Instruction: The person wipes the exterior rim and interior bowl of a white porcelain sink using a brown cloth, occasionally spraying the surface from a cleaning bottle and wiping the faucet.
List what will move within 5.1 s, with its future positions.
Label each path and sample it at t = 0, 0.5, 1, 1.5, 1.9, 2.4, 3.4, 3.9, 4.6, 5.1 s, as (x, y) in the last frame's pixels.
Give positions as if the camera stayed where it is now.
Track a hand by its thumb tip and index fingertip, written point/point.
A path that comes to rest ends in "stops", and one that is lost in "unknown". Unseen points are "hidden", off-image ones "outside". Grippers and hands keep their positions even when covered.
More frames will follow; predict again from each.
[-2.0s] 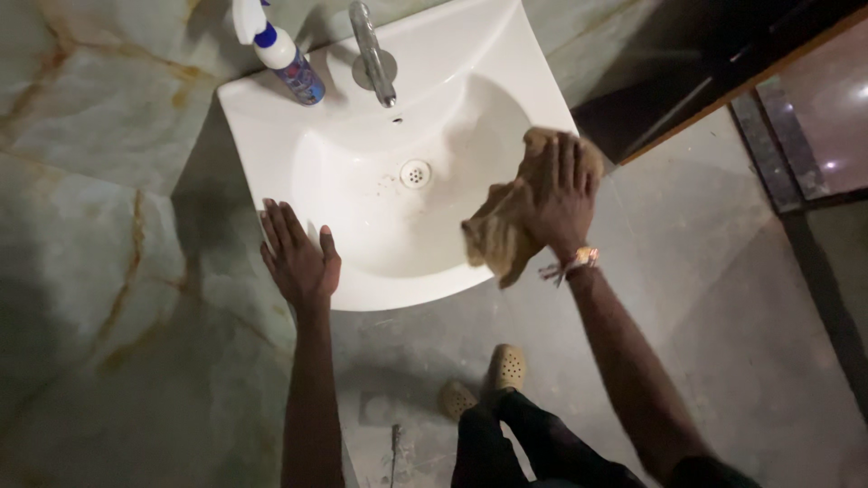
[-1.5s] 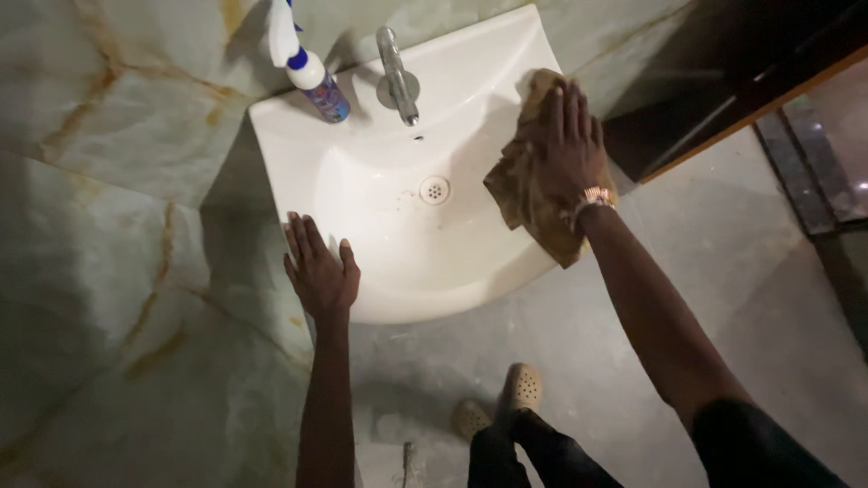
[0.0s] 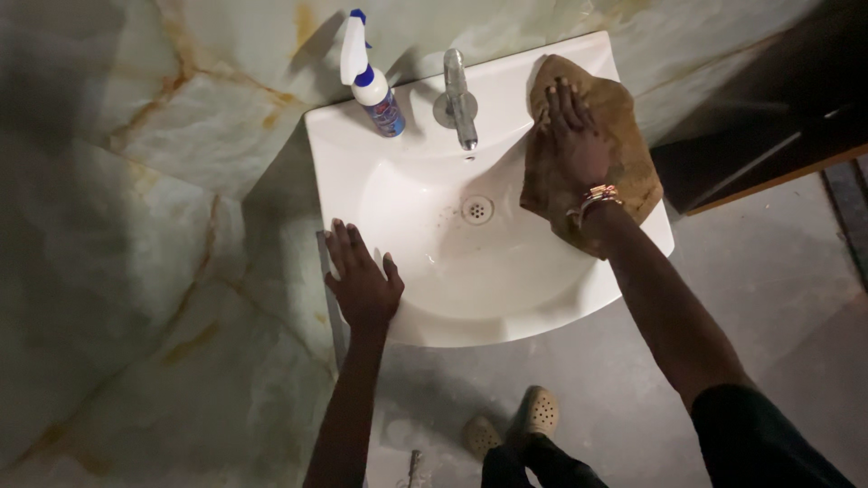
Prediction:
brown cloth: (591, 152) (511, 164) (431, 201) (490, 197) (479, 139) (478, 120) (452, 169) (452, 158) (477, 140) (456, 148)
right hand: (547, 128)/(548, 84) (462, 179)/(436, 152) (408, 186)/(403, 169) (539, 156)/(528, 156) (455, 161)/(455, 112) (452, 145)/(437, 111) (446, 101)/(454, 106) (456, 88)/(442, 100) (429, 116)/(440, 112) (445, 110)/(457, 108)

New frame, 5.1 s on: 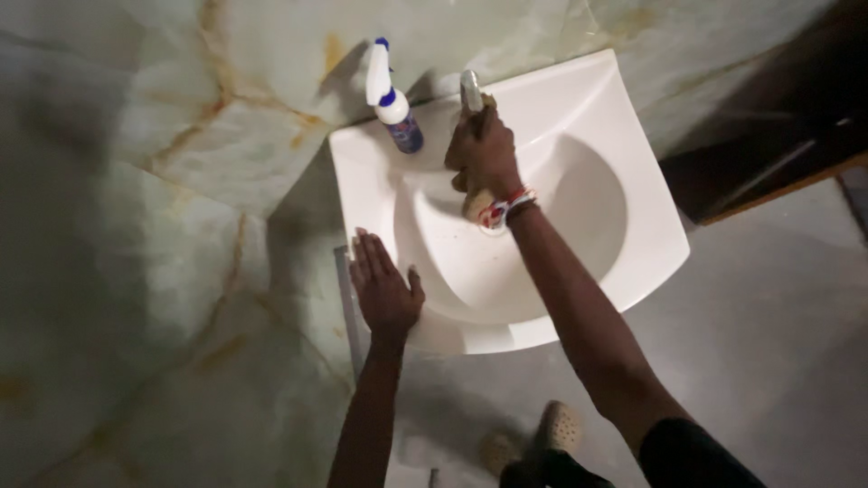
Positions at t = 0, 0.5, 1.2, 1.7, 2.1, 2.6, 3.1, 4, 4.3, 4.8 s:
brown cloth: (472, 163) (473, 175) (531, 168) (467, 179) (475, 184) (537, 162) (467, 180) (529, 172) (465, 179) (489, 219)
left hand: (409, 265)/(370, 236) (409, 265)/(381, 222) (409, 260)/(383, 218) stops
right hand: (462, 127)/(472, 125) (458, 115)/(455, 130) (464, 119)/(492, 103) (477, 103)/(463, 126) (484, 107)/(466, 123) (472, 126)/(487, 117) (472, 110)/(461, 125) (472, 136)/(485, 117) (483, 146)/(480, 148) (533, 168)/(502, 166)

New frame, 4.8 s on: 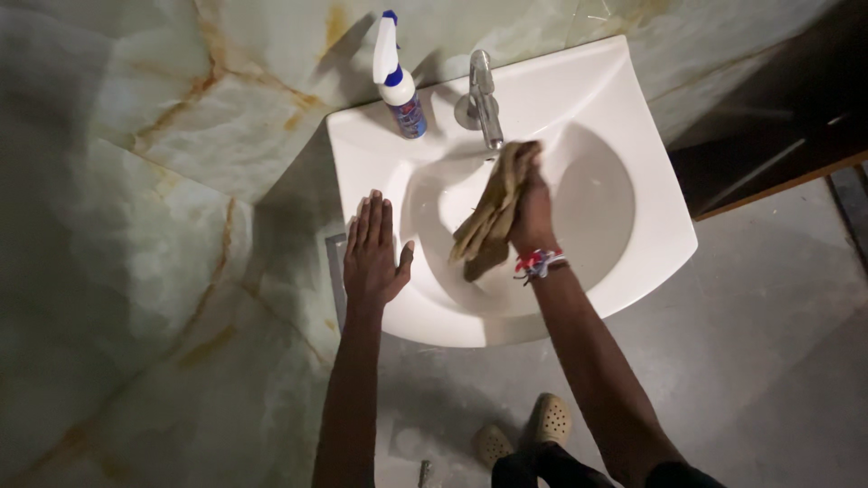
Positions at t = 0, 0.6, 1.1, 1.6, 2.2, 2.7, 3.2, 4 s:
brown cloth: (494, 210) (533, 120) (514, 167) (512, 154) (503, 148) (540, 99) (506, 171) (493, 189)
right hand: (541, 159)/(509, 156) (463, 98)/(456, 67) (460, 67)/(471, 76) (481, 48)/(497, 58) (516, 73)/(502, 73) (482, 57)/(495, 28) (461, 57)/(480, 70) (522, 135)/(510, 140)

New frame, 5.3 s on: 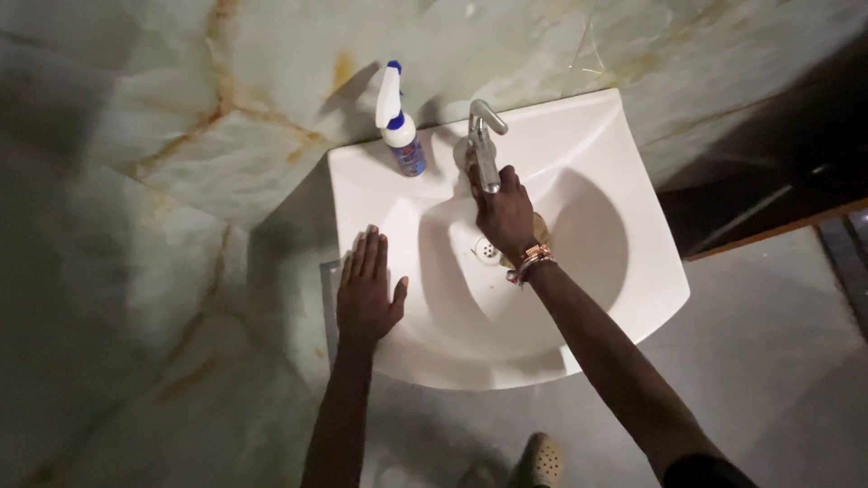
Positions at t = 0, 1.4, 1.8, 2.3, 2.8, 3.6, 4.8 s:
brown cloth: (513, 220) (505, 227) (515, 221) (521, 202) (509, 214) (506, 220) (558, 187)
right hand: (481, 194)/(475, 169) (492, 170)/(488, 139) (489, 145)/(488, 127) (490, 149)/(488, 119) (490, 181)/(492, 145) (455, 187)/(457, 159) (584, 128)/(619, 99)

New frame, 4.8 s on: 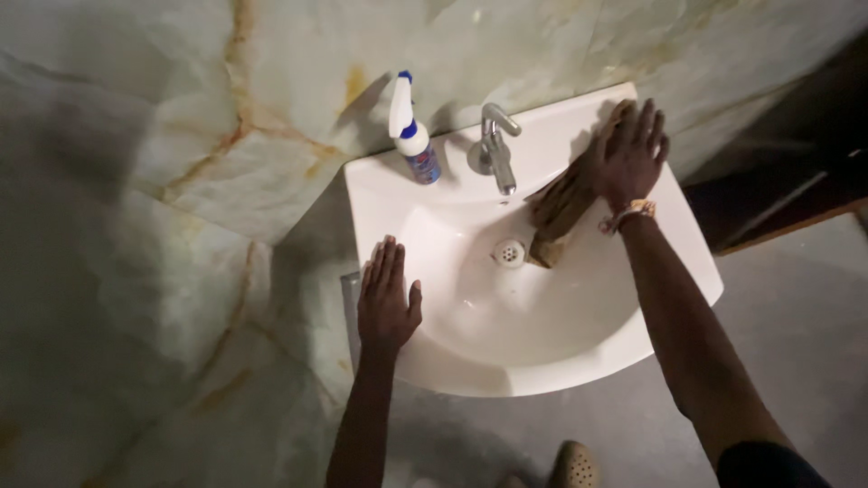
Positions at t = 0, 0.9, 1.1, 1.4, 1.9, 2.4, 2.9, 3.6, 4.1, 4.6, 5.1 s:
brown cloth: (572, 192) (540, 221) (529, 235) (499, 234) (502, 228) (487, 207) (479, 215) (456, 221) (449, 215) (464, 230) (452, 211)
white and blue spray bottle: (414, 140) (414, 140) (414, 140) (414, 140) (408, 131) (360, 221) (374, 219) (370, 225) stops
left hand: (415, 282)/(399, 246) (420, 286)/(402, 248) (419, 283)/(401, 246) (417, 286)/(398, 248) (435, 156)/(405, 143) (388, 235)/(365, 221) (399, 240)/(374, 225) (393, 241)/(368, 227) stops
right hand: (597, 133)/(631, 103) (536, 182)/(541, 152) (480, 214)/(475, 189) (442, 192)/(441, 164) (443, 211)/(446, 164) (427, 154)/(467, 124) (437, 145)/(485, 123) (434, 168)/(435, 138) (366, 213)/(350, 186) (465, 156)/(468, 132) (388, 187)/(368, 160)

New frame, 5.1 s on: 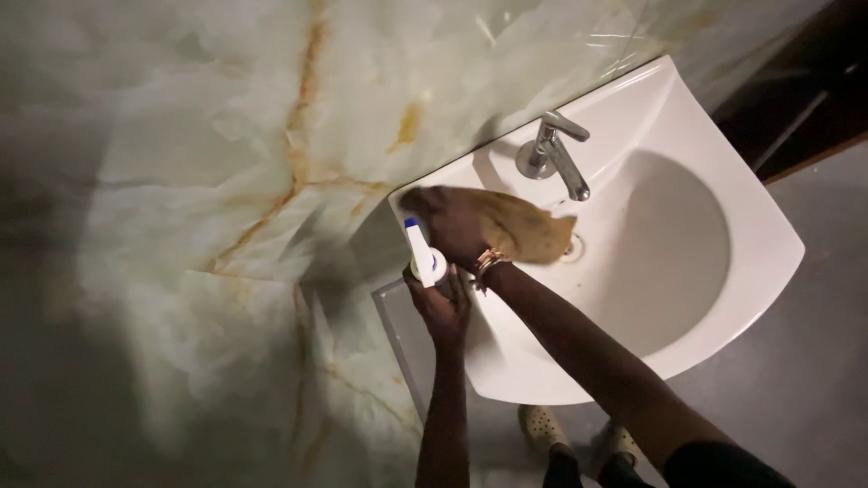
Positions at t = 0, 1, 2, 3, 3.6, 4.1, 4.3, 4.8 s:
brown cloth: (507, 225) (597, 221) (600, 222) (502, 250) (488, 249) (513, 257) (533, 250) (558, 230)
white and blue spray bottle: (429, 263) (431, 263) (482, 129) stops
left hand: (453, 266)/(420, 258) (458, 265)/(420, 253) (438, 295)/(396, 298) (420, 291)/(426, 292) (423, 292)/(398, 276) (424, 288)/(390, 278) (429, 288)/(393, 278) (437, 288)/(399, 275)
right hand: (435, 208)/(410, 184) (610, 178)/(597, 150) (563, 226)/(567, 186) (429, 266)/(413, 238) (408, 278)/(392, 240) (502, 244)/(474, 217) (539, 230)/(513, 207) (575, 194)/(578, 155)

